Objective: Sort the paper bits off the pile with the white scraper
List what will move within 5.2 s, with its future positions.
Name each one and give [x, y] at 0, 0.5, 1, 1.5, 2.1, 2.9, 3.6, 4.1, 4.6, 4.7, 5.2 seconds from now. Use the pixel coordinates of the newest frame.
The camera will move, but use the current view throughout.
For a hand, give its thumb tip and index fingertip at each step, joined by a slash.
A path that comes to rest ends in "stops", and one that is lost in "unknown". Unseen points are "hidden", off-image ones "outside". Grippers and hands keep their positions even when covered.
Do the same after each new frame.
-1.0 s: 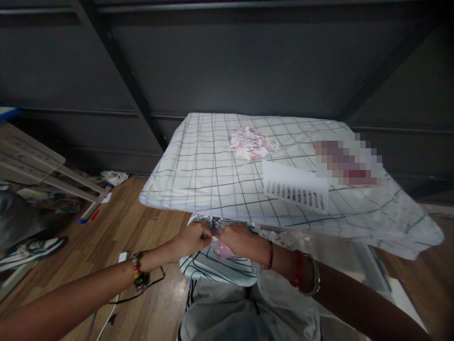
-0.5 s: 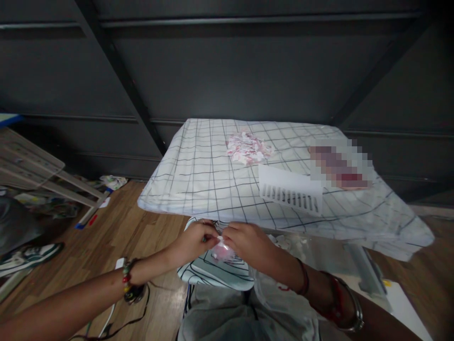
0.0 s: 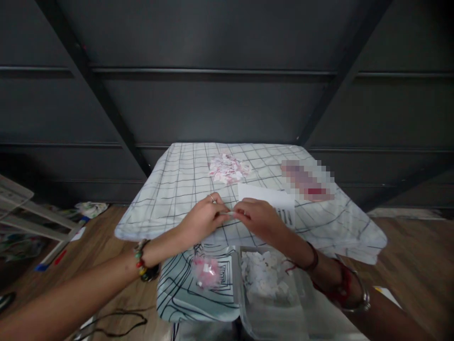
white slotted plastic scraper: [273, 204] [262, 206] [265, 207] [268, 210] [275, 193] [260, 197] [264, 204] [266, 223] [288, 250] [290, 244] [255, 173]
small clump of white paper bits: hidden [236, 198] [236, 198] [236, 198] [236, 198] [236, 202] [246, 212] [253, 235] [264, 253] hidden hidden
left hand: [228, 215]/[230, 218] [222, 191]/[222, 196] [223, 182]/[217, 188] [221, 182]/[216, 187] [219, 183]/[218, 186] [219, 191]/[222, 185] [225, 207]/[233, 194] [226, 232]/[231, 201] [226, 232]/[231, 202] [226, 232]/[231, 202] [214, 209]/[218, 191]
right hand: [234, 213]/[235, 217] [260, 208]/[253, 193] [269, 220]/[258, 210] [273, 221]/[265, 217] [291, 188]/[276, 191] [277, 189]/[266, 192] [290, 189]/[272, 196] [297, 201]/[283, 207] [339, 236]/[324, 247] [343, 228]/[320, 236] [276, 169]/[262, 169]

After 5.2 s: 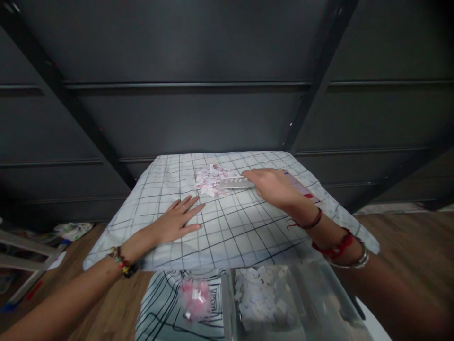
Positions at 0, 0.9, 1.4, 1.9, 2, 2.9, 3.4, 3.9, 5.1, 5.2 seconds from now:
white slotted plastic scraper: [243, 184] [236, 189] [234, 191] [228, 189] [224, 190] [230, 195] [245, 202] [242, 216] [224, 230] [232, 222]
pink paper bit: hidden [223, 198] [222, 201] [220, 203] [220, 203] [225, 205] [227, 219] [217, 229] [207, 240] hidden
right hand: [261, 181]/[247, 181] [253, 183]/[248, 188] [247, 185]/[238, 189] [242, 182]/[234, 187] [239, 183]/[233, 188] [250, 190]/[240, 195] [267, 203]/[253, 204] [265, 221]/[248, 212] [255, 232]/[237, 228] [256, 220]/[243, 215]

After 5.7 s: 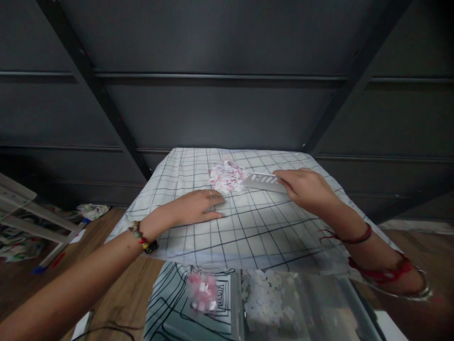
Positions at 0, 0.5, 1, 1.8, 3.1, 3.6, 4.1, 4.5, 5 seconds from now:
white slotted plastic scraper: [264, 182] [265, 176] [265, 175] [267, 179] [265, 179] [261, 180] [263, 187] [261, 190] [262, 193]
larger clump of white paper bits: hidden [239, 187] [245, 189] [245, 189] [245, 189] [246, 189] [247, 193] [250, 197] [254, 200]
left hand: [221, 218]/[226, 205] [235, 225]/[247, 213] [235, 221]/[246, 212] [234, 215]/[242, 213] [234, 209]/[240, 210] [234, 208]/[240, 210] [232, 205]/[237, 208] [229, 205]/[232, 207] [230, 203]/[232, 208]
right hand: [283, 179]/[274, 179] [278, 170]/[270, 171] [282, 172]/[275, 176] [284, 174]/[277, 178] [282, 177]/[274, 179] [280, 178]/[274, 183] [278, 180]/[272, 183] [277, 184]/[272, 187] [280, 183]/[278, 189]

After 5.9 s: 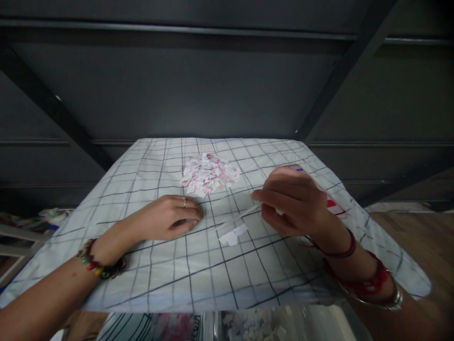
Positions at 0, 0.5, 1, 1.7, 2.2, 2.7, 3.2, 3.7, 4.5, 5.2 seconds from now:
white slotted plastic scraper: [243, 216] [245, 219] [240, 221] [252, 258] [255, 313] outside [299, 315] [254, 213] [242, 254] outside
larger clump of white paper bits: [233, 235] [235, 240] [234, 248] [232, 268] [240, 316] outside hidden hidden hidden hidden
left hand: [199, 221]/[203, 226] [204, 242]/[208, 230] [199, 246]/[209, 239] [194, 264]/[214, 235] [194, 283]/[223, 245] [199, 293]/[235, 268] [204, 259]/[218, 254] [200, 230]/[211, 210] [163, 282]/[188, 230] [140, 316]/[166, 247]
right hand: [263, 202]/[255, 209] [268, 201]/[262, 212] [266, 210]/[254, 211] [312, 262]/[279, 254] [340, 329]/[301, 304] outside outside/[349, 321] [296, 218]/[273, 213] [286, 264]/[262, 251] unknown

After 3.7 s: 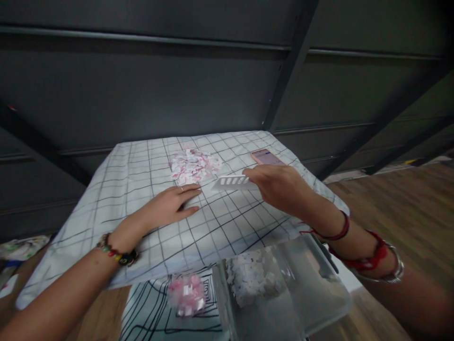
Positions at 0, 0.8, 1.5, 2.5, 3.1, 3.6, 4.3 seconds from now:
white slotted plastic scraper: [236, 183] [231, 206] [200, 278] [206, 284] [219, 157] [216, 163] [216, 163]
left hand: [197, 209]/[202, 193] [174, 252]/[187, 212] [161, 278]/[171, 228] [164, 274]/[174, 224] [211, 223]/[221, 205] [209, 216]/[218, 204] [204, 204]/[209, 202]
right hand: [262, 178]/[248, 181] [257, 201]/[243, 201] [253, 254]/[223, 261] [265, 273]/[234, 276] [235, 146]/[223, 146] [233, 152]/[222, 156] [236, 153]/[224, 157]

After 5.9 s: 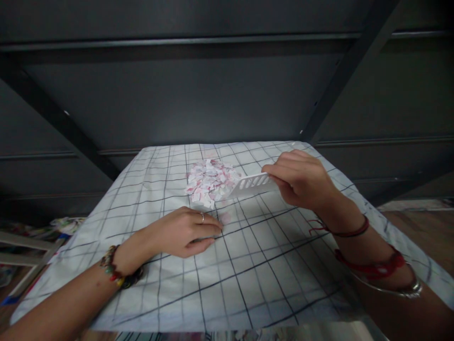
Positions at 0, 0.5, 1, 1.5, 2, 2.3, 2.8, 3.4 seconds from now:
white slotted plastic scraper: [253, 185] [257, 181] [258, 182] [259, 185] [253, 194] [248, 197] [254, 178] [243, 187]
left hand: [214, 239]/[222, 238] [214, 239]/[221, 239] [214, 239]/[222, 240] [214, 238]/[222, 239] [214, 237]/[222, 238] [211, 231]/[217, 234] [210, 223]/[215, 227] [210, 223]/[215, 227]
right hand: [278, 175]/[268, 180] [281, 174]/[268, 176] [283, 175]/[268, 177] [284, 173]/[270, 175] [276, 181]/[265, 186] [273, 184]/[264, 191] [279, 170]/[264, 172] [271, 176]/[253, 182]

